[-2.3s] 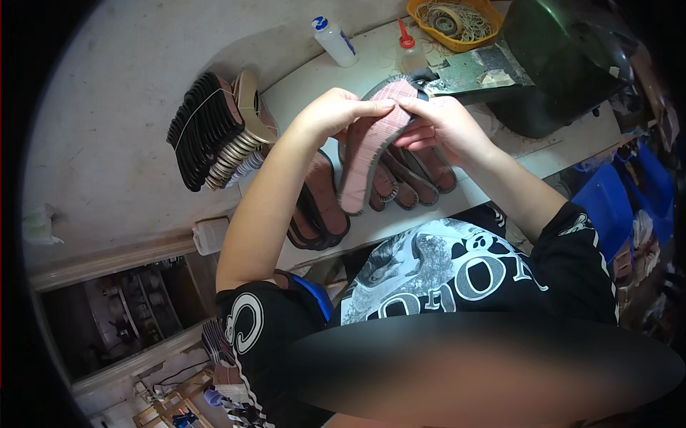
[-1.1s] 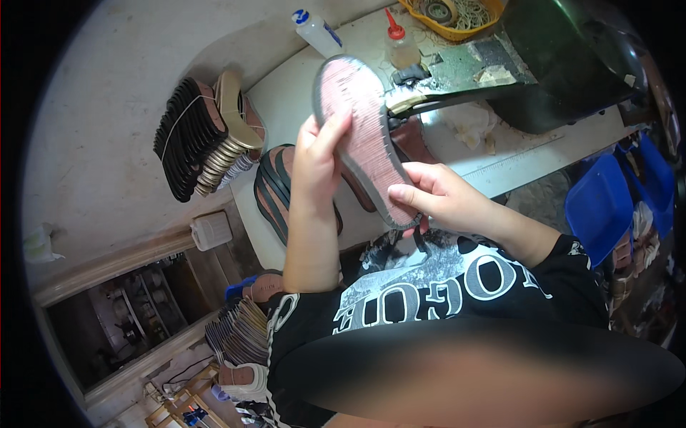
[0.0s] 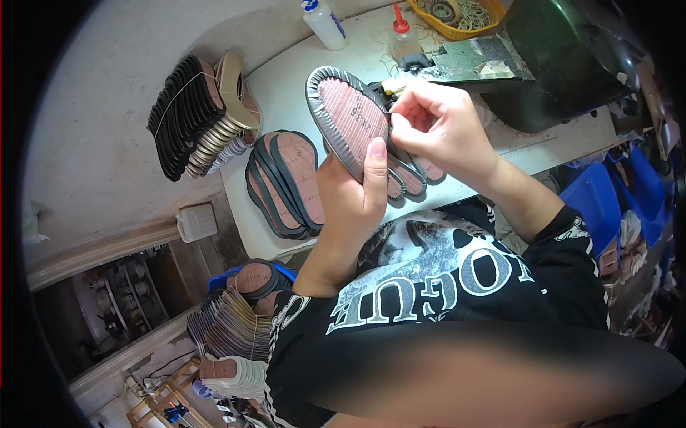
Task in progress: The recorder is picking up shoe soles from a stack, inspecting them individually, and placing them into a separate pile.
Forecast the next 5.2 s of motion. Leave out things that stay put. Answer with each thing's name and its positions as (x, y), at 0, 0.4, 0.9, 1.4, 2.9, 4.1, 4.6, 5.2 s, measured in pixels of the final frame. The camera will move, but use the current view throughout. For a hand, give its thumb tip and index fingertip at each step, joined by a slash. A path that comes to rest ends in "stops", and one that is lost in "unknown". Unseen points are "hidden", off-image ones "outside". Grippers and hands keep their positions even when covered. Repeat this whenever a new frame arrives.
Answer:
pink sole with dark trim: (354, 128) (349, 123) (396, 126) (355, 118) hidden (367, 144) stops
pink sole with dark trim: (300, 178) (300, 178) (300, 178) (300, 178) (366, 157) (401, 106) (381, 84) (370, 75)
left hand: (382, 144)/(382, 138) (379, 137)/(370, 121) (366, 86)/(368, 99) (297, 78)/(323, 101) (343, 119)/(346, 100) (365, 58)/(368, 52) (343, 36)/(341, 45) (383, 74)/(366, 63)
right hand: (394, 123)/(396, 122) (400, 124)/(399, 117) (420, 164)/(406, 165) (395, 142)/(384, 148) (404, 150)/(369, 148) (439, 127)/(417, 142) (408, 110)/(393, 127) (396, 79)/(375, 94)

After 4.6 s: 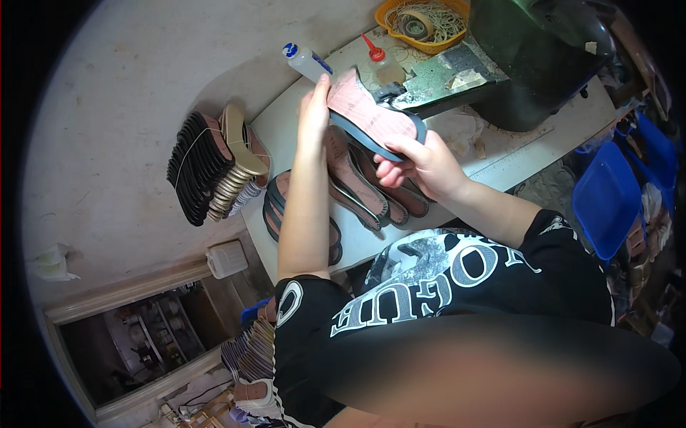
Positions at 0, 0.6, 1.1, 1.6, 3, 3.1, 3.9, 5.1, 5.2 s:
pink sole with dark trim: (367, 118) (352, 113) (342, 116) (337, 125) (409, 157) (408, 154) (368, 125) (348, 131) (340, 141)
left hand: (328, 76)/(330, 83) (367, 107)/(352, 98) (366, 104)/(358, 102) (365, 109)/(348, 117) (377, 112)/(362, 146) (376, 110)/(360, 144) (365, 114)/(364, 111) (364, 107)/(348, 117) (363, 113)/(345, 127)
right hand: (392, 139)/(382, 157) (375, 113)/(362, 128) (380, 110)/(359, 124) (382, 106)/(365, 125) (438, 184)/(426, 181) (436, 182)/(424, 180) (386, 144)/(377, 155) (389, 112)/(370, 128) (385, 114)/(369, 131)

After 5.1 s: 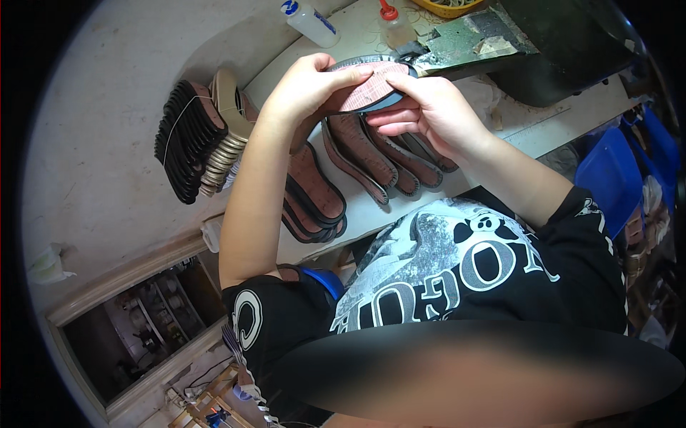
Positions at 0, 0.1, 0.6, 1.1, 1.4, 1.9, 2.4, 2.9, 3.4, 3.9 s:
pink sole with dark trim: (348, 94) (339, 105) (400, 132) (392, 106) (378, 95) (323, 150) (324, 155) (314, 134) stops
pink sole with dark trim: (316, 184) (316, 184) (316, 184) (316, 184) (316, 184) (316, 184) (300, 175) (289, 180) (357, 174) (377, 173)
left hand: (367, 68)/(348, 79) (365, 74)/(344, 90) (385, 80)/(368, 120) (374, 78)/(349, 109) (352, 64)/(342, 88) (298, 133)/(309, 118) (324, 192)/(305, 183) (306, 196)/(291, 193) (319, 155)/(323, 131) (350, 143)/(355, 128)
right hand: (396, 73)/(374, 90) (391, 75)/(372, 94) (388, 116)/(382, 101) (434, 150)/(426, 154) (417, 133)/(412, 145) (383, 192)/(388, 199) (388, 202)/(381, 180) (389, 198)/(388, 187) (403, 199)/(393, 199) (394, 175)/(384, 172)

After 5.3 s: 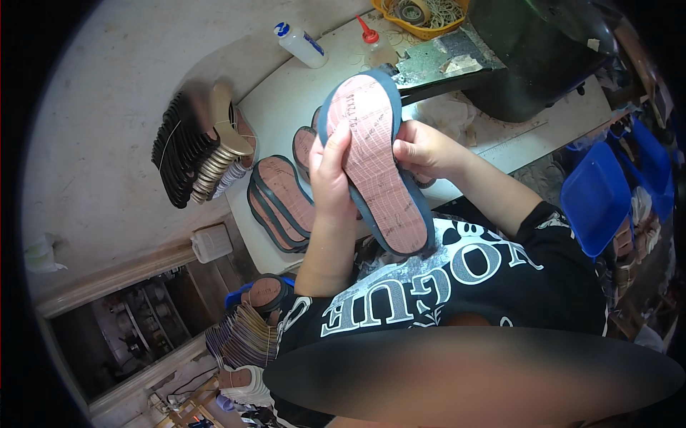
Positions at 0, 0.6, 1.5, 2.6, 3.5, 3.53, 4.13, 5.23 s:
pink sole with dark trim: (376, 164) (362, 149) (369, 109) (331, 107) (335, 158) (336, 160) (390, 149) (354, 106)
left hand: (328, 126)/(345, 110) (316, 121)/(326, 109) (331, 80)/(339, 80) (352, 97)/(334, 94) (357, 110)/(345, 128) (359, 110)/(349, 129) (366, 97)/(349, 125) (352, 97)/(349, 95)
right hand: (391, 137)/(372, 157) (360, 116)/(374, 140) (400, 143)/(399, 172) (368, 102)/(352, 128) (372, 91)/(363, 115) (373, 91)/(364, 115) (386, 114)/(380, 127) (370, 129)/(365, 139)

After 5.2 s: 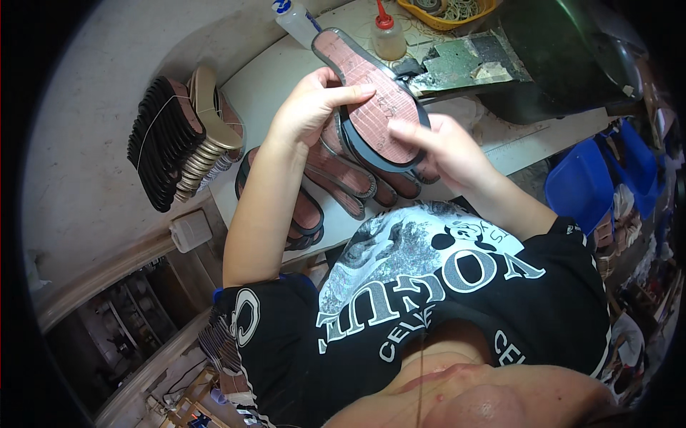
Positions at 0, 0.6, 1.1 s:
pink sole with dark trim: (372, 100) (364, 89) (352, 103)
left hand: (370, 89)/(360, 83) (362, 80)/(356, 40) (366, 92)/(349, 87)
right hand: (393, 130)/(381, 137) (383, 113)/(365, 121) (391, 94)/(366, 111)

